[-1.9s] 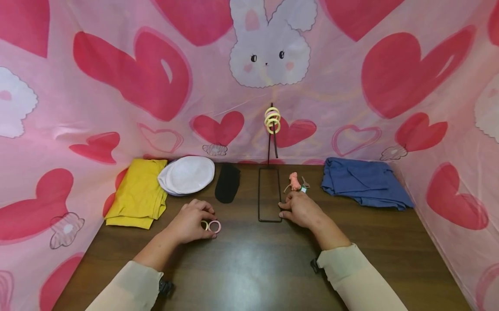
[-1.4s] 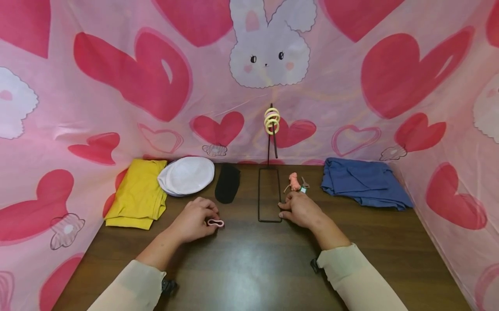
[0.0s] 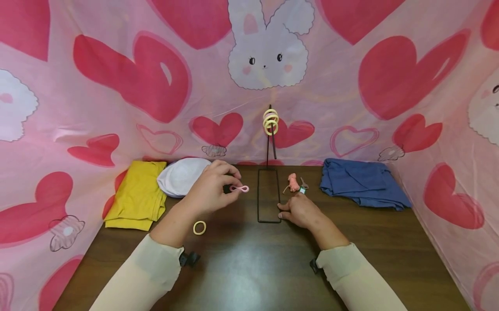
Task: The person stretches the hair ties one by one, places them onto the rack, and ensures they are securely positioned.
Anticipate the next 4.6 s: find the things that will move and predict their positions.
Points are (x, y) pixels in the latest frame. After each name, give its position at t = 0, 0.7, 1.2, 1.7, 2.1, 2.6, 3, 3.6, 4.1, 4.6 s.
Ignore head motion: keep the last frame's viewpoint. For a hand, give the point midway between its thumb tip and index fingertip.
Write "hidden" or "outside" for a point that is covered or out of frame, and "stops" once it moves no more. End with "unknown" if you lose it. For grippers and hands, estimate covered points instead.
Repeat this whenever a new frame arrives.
pink hair tie: (240, 188) (258, 168) (269, 160) (269, 154) (270, 142) (271, 128) stops
left hand: (240, 191) (256, 169) (269, 159) (268, 151) (269, 141) (267, 128) (265, 127) (255, 151) (244, 176) (229, 190)

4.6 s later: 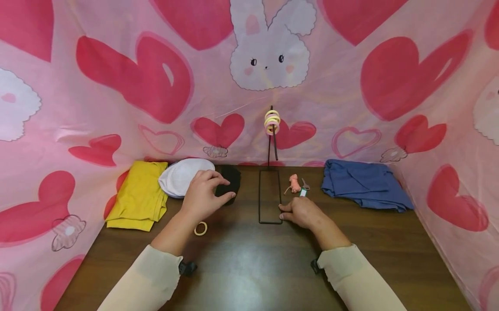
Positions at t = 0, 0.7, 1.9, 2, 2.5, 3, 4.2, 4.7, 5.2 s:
yellow hair tie: (201, 229) (201, 229) (201, 227) (202, 226) (210, 217) (225, 205) (270, 166) (274, 159) (273, 145)
left hand: (231, 191) (215, 221) (200, 231) (201, 230) (209, 222) (221, 208) (262, 168) (266, 160) (269, 146)

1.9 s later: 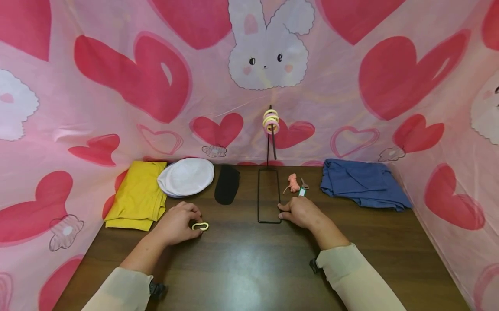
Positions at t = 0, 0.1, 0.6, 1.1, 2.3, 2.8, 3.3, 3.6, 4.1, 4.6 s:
yellow hair tie: (200, 226) (201, 225) (209, 217) (224, 204) (268, 165) (273, 158) (271, 144) (269, 135) (269, 128) (272, 128)
left hand: (199, 231) (200, 229) (208, 221) (220, 207) (260, 167) (265, 159) (267, 145) (266, 136) (268, 126) (265, 139)

